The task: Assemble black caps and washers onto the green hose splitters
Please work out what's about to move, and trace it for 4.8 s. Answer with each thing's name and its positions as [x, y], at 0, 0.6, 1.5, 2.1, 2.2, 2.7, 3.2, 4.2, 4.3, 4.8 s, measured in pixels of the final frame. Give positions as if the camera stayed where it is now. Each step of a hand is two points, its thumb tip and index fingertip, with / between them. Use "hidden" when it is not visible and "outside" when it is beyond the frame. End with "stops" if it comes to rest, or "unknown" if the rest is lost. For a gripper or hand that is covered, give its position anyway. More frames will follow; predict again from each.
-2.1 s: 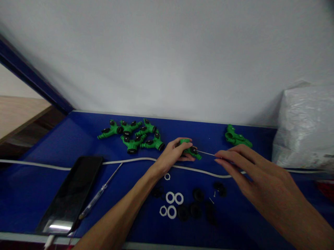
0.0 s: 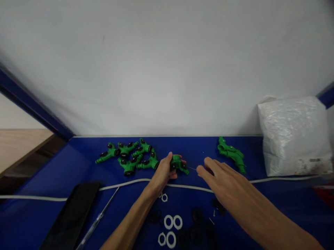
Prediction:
red-handled screwdriver: [206, 172] [201, 174] [200, 173] [202, 175] [202, 173] [199, 173] [206, 173] [200, 172] stops
right hand: [218, 174]/[198, 173] [200, 172]/[194, 173] [205, 171]/[201, 179] [217, 176]/[198, 175] [218, 175]/[200, 176] [204, 174]/[198, 175] [202, 171]/[207, 182] [213, 173]/[200, 173] [218, 175]/[198, 173] [200, 168]/[196, 175]

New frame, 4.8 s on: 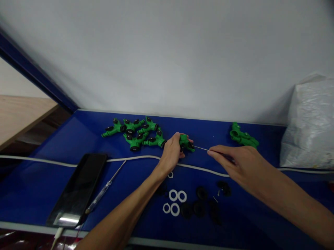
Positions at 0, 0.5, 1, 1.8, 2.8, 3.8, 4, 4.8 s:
green hose splitter: [185, 143] [185, 144] [186, 145] [185, 143] [193, 145] [214, 152] [214, 156] [206, 156]
red-handled screwdriver: [218, 153] [216, 158] [216, 156] [219, 154] hidden hidden [259, 193] [259, 193]
left hand: [180, 131]/[188, 136] [181, 131]/[190, 136] [182, 132]/[190, 138] [181, 131]/[189, 137] [193, 133]/[199, 137] [187, 150]/[181, 152] [168, 183]/[162, 181] [166, 188]/[164, 186]
right hand: [212, 150]/[206, 157] [221, 161]/[206, 156] [225, 161]/[209, 156] [211, 153]/[206, 158] [226, 168]/[219, 154] [212, 144]/[209, 142] [216, 144]/[206, 144] [207, 147]/[204, 144]

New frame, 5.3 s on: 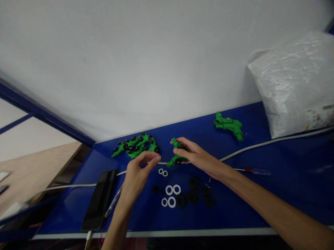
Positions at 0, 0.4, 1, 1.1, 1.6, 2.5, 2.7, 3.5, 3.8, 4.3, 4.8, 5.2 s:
green hose splitter: [178, 155] [182, 151] [180, 154] [180, 155] [180, 154] [182, 153] [184, 154] [182, 153] [191, 141] [181, 142] [180, 148] [182, 146]
small black O-ring: [159, 158] [178, 136] [174, 140] [175, 140] [175, 140] [177, 140] [178, 141] [178, 142] [193, 127] [187, 133] hidden hidden
small black O-ring: [163, 192] [163, 192] [163, 192] [163, 192] [163, 192] [163, 192] [163, 192] [163, 192] [163, 192] [163, 192] [164, 192] [165, 164]
left hand: [160, 157]/[159, 157] [178, 135]/[176, 136] [173, 138]/[178, 143] [175, 139]/[178, 142] [177, 138]/[177, 153] [176, 139]/[180, 155] [176, 139]/[182, 155] [176, 137]/[180, 150] [183, 145]/[183, 140] [173, 141]/[173, 134] [163, 194]/[164, 189] [165, 164]/[164, 163]
right hand: [172, 149]/[171, 146] [176, 138]/[176, 146] [175, 142]/[173, 149] [175, 142]/[172, 149] [175, 140]/[174, 148] [178, 138]/[176, 151] [179, 139]/[179, 151] [179, 138]/[179, 148] [194, 124]/[191, 132] [173, 149]/[174, 142] [173, 148]/[175, 144] [173, 146]/[177, 143]

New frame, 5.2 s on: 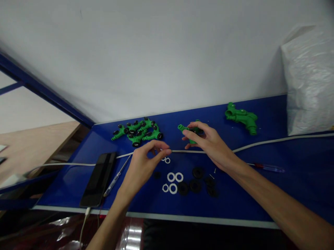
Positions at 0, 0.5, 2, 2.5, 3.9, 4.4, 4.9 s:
small black O-ring: [170, 151] [190, 123] [185, 125] [188, 125] [185, 127] [185, 129] [185, 130]
left hand: [171, 150]/[168, 150] [189, 120]/[191, 124] [186, 122]/[190, 125] [189, 124]/[188, 129] [186, 125]/[184, 131] [185, 124]/[184, 133] [185, 124]/[184, 134]
right hand: [182, 132]/[185, 131] [188, 124]/[187, 128] [187, 124]/[180, 127] [189, 122]/[183, 129] [188, 125]/[184, 133] stops

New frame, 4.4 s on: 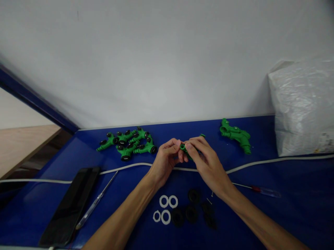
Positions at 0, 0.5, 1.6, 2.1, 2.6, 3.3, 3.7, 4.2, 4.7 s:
green hose splitter: [189, 149] [189, 149] [174, 141] [160, 136] [166, 137] [181, 142] [182, 145] stops
white washer: [173, 201] [173, 201] [173, 201] [173, 201] [174, 202] [186, 146] stops
left hand: [184, 140]/[182, 150] [184, 140]/[181, 151] [168, 127]/[182, 132] [155, 122]/[171, 126] [159, 125]/[175, 136] [178, 135]/[182, 130] [180, 136]/[186, 134] [182, 144]/[185, 134] [183, 148]/[185, 133]
right hand: [186, 143]/[181, 150] [186, 144]/[181, 152] [179, 152]/[176, 145] [171, 189]/[172, 186] [172, 206]/[173, 200] [185, 144]/[189, 146] [184, 144]/[189, 144] [185, 145]/[183, 141] [183, 147]/[182, 142]

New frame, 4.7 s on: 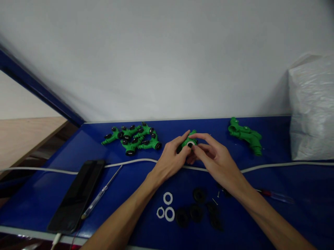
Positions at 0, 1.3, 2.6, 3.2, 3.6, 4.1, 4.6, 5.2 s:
left hand: [189, 146]/[191, 130] [191, 143]/[191, 129] [192, 141]/[194, 130] [190, 140]/[194, 131] [184, 136]/[193, 130] [188, 138]/[194, 129] stops
right hand: [190, 145]/[189, 140] [188, 150]/[185, 137] [188, 152]/[187, 139] [187, 151]/[186, 140] [192, 144]/[188, 141] [191, 147]/[192, 144] [191, 147]/[194, 145] [189, 148]/[195, 147]

